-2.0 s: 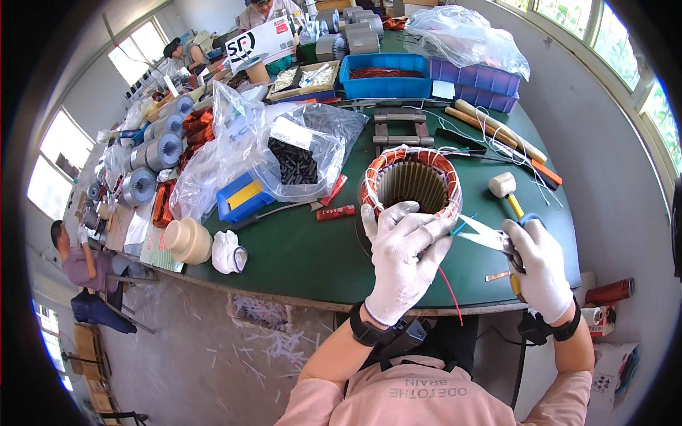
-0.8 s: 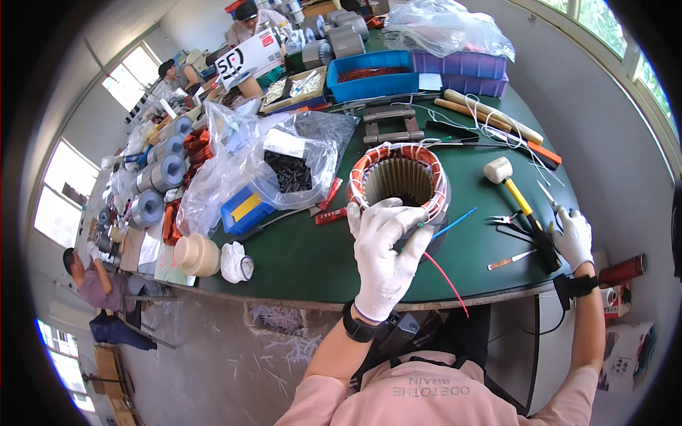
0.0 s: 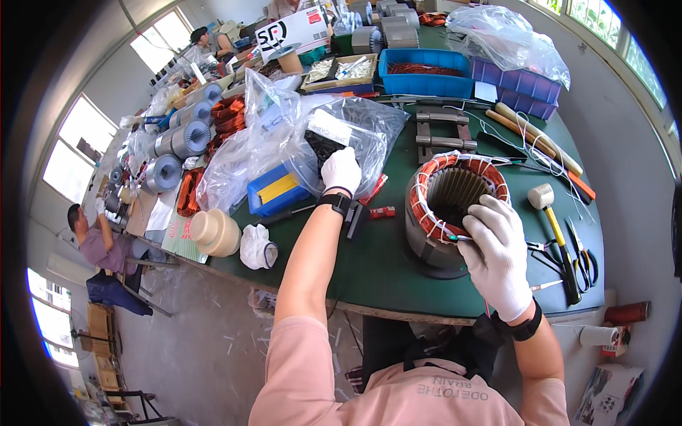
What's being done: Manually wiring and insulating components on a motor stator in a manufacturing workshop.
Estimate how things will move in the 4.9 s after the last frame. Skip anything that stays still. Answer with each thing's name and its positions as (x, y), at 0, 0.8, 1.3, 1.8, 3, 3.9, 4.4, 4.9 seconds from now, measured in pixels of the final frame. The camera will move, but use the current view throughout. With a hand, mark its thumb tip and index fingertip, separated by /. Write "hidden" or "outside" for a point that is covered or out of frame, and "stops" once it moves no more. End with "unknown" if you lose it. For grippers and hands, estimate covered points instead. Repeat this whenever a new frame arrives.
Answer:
black insulating sleeve: hidden (370, 190) (449, 230) (469, 232) stops
black insulating sleeve: hidden hidden hidden hidden (418, 244) (442, 245) (438, 246) (465, 230)
left hand: (351, 159)/(349, 159) (359, 181)/(357, 171) (448, 236)/(447, 215) (462, 228)/(455, 213) (415, 246)/(416, 236) (440, 247)/(442, 236) (422, 250)/(422, 237) (459, 239)/(453, 222)
right hand: (463, 246)/(466, 224) (484, 240)/(490, 231) (478, 244)/(482, 230) (484, 243)/(486, 227) (482, 261)/(482, 243) (470, 257)/(469, 234) (473, 252)/(472, 232) (474, 245)/(475, 226)

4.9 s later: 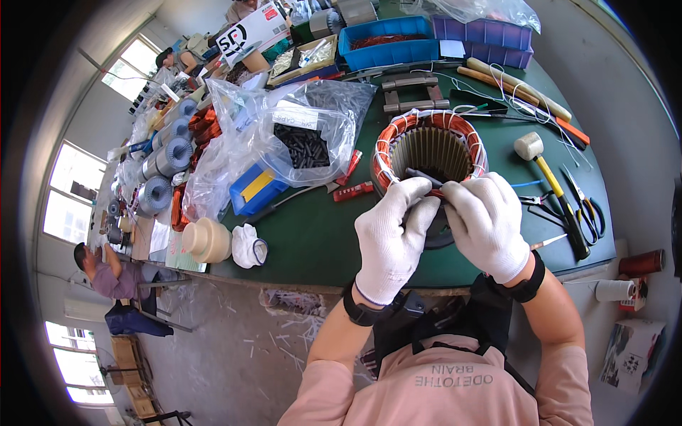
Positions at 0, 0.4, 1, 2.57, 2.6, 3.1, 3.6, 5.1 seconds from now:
black insulating sleeve: (435, 194) (434, 219) (434, 219) (434, 219) (434, 219) (434, 219) (434, 219) (437, 214)
black insulating sleeve: hidden hidden hidden hidden hidden hidden (397, 225) (417, 221)
left hand: (434, 205)/(424, 187) (310, 146)/(312, 145) (303, 142)/(298, 141) (400, 214)/(402, 184) (400, 214)/(402, 184) (421, 236)/(422, 223) (386, 216)/(382, 200) (426, 218)/(421, 215)
right hand: (453, 209)/(447, 188) (466, 244)/(470, 219) (467, 237)/(455, 212) (444, 246)/(444, 229) (444, 246)/(442, 229) (449, 246)/(439, 217) (463, 234)/(459, 214) (463, 229)/(461, 213)

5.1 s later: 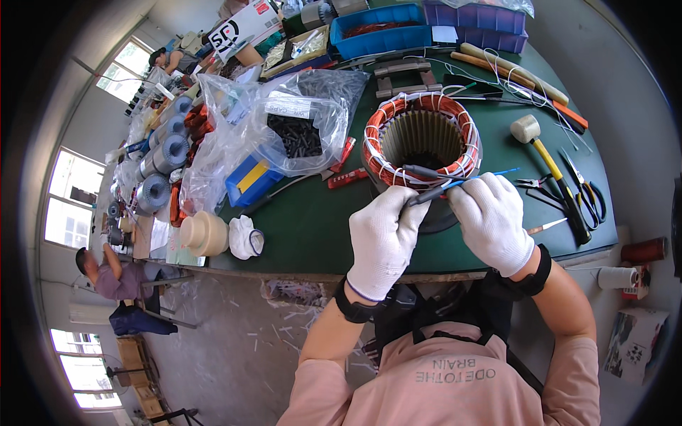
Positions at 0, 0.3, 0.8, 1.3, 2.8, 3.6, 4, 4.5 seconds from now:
black insulating sleeve: (428, 195) (433, 192) (449, 188) (430, 180) stops
black insulating sleeve: (409, 203) (417, 199) (432, 193) hidden (435, 195) stops
white binding cord: (517, 88) (517, 88) (517, 88) (517, 88) (552, 100) (487, 224) (457, 263) (481, 297)
left hand: (418, 200)/(413, 198) (418, 197)/(416, 188) (417, 198)/(415, 161) (426, 196)/(410, 139) (465, 262)/(469, 248) (414, 317)/(416, 311) (301, 389)/(298, 385) (355, 361)/(354, 346)
right hand: (458, 211)/(454, 194) (460, 204)/(455, 189) (472, 195)/(464, 182) (468, 219)/(470, 192) (601, 149)/(596, 140) (648, 270)/(646, 260) (638, 235)/(636, 224) (544, 254)/(534, 247)

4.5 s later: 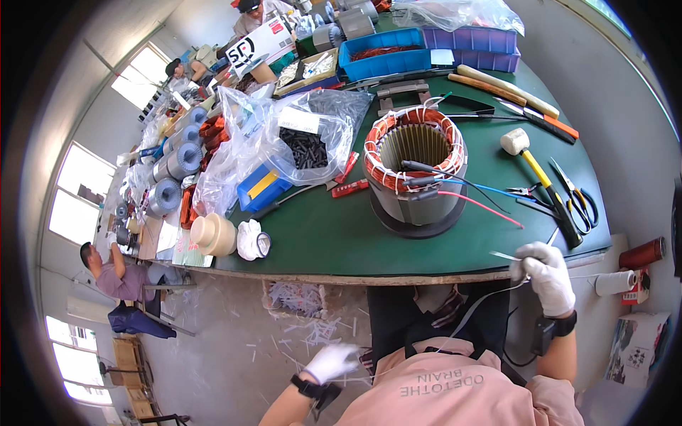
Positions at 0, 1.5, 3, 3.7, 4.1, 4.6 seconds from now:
white binding cord: (474, 304) (425, 236) (423, 198) (455, 234) (445, 236) (455, 227)
flat metal tool with orange end: (552, 237) (526, 228) (520, 220) stops
left hand: (350, 368)/(351, 354) (421, 208)/(444, 155) (409, 225)/(420, 218) (417, 216)/(432, 217) (416, 214)/(432, 213) (416, 216)/(434, 219)
right hand: (533, 256)/(524, 251) (524, 239)/(528, 232) (445, 239)/(438, 232) (515, 406)/(519, 406) (495, 267)/(488, 268) (495, 306)/(494, 305)

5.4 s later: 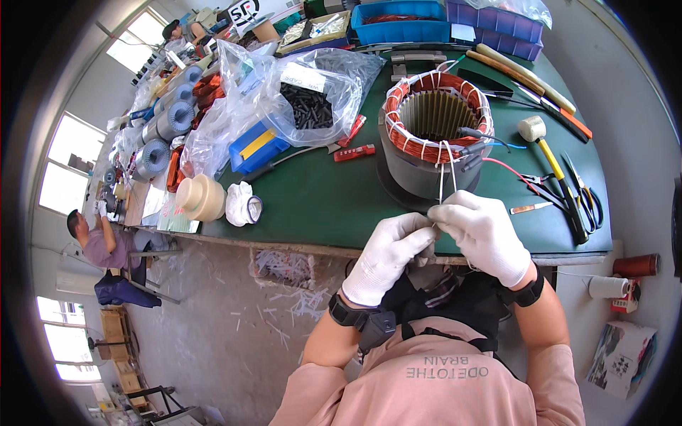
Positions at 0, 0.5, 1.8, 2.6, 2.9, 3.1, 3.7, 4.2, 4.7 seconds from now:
white binding cord: (449, 181) (450, 185) (448, 182) (444, 188) (446, 188) (446, 187) (449, 183) (450, 202) (457, 196)
left hand: (430, 232)/(436, 236) (420, 245)/(420, 239) (434, 228)/(438, 218) (412, 221)/(415, 215) (408, 227)/(408, 205) (417, 225)/(422, 205) (431, 226)/(440, 212) (407, 237)/(418, 227) (416, 244)/(428, 237)
right hand: (445, 224)/(433, 213) (439, 236)/(436, 230) (450, 215)/(446, 207) (440, 222)/(431, 215) (436, 224)/(433, 214) (437, 223)/(435, 214) (440, 222)/(440, 215) (462, 207)/(457, 194) (448, 238)/(436, 229)

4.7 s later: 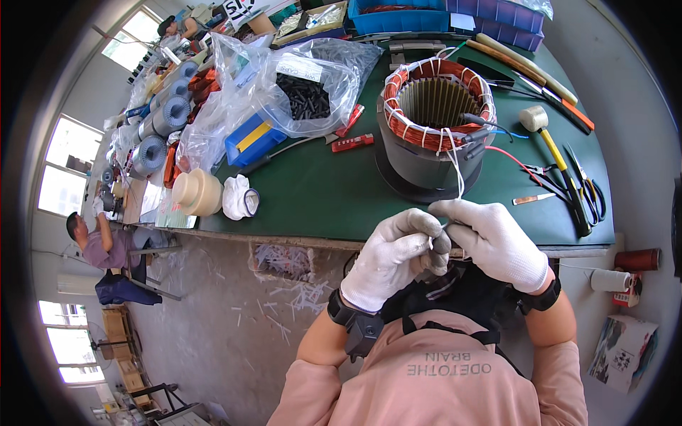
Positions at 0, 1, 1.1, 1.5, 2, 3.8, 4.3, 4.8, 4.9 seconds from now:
white binding cord: (459, 186) (448, 181) (448, 173) (450, 182) (443, 184) (442, 177) stops
left hand: (417, 235)/(430, 228) (382, 191)/(398, 203) (398, 191)/(412, 193) (447, 186)/(450, 181) (433, 202)/(440, 200) (424, 198)/(427, 183) (413, 209)/(412, 199) (423, 208)/(426, 200) (425, 210)/(428, 201)
right hand: (450, 230)/(437, 220) (447, 204)/(450, 191) (451, 174)/(457, 165) (459, 221)/(450, 219) (471, 180)/(458, 191) (445, 192)/(438, 188) (433, 207)/(426, 190) (437, 207)/(433, 196) (438, 206)/(434, 195)

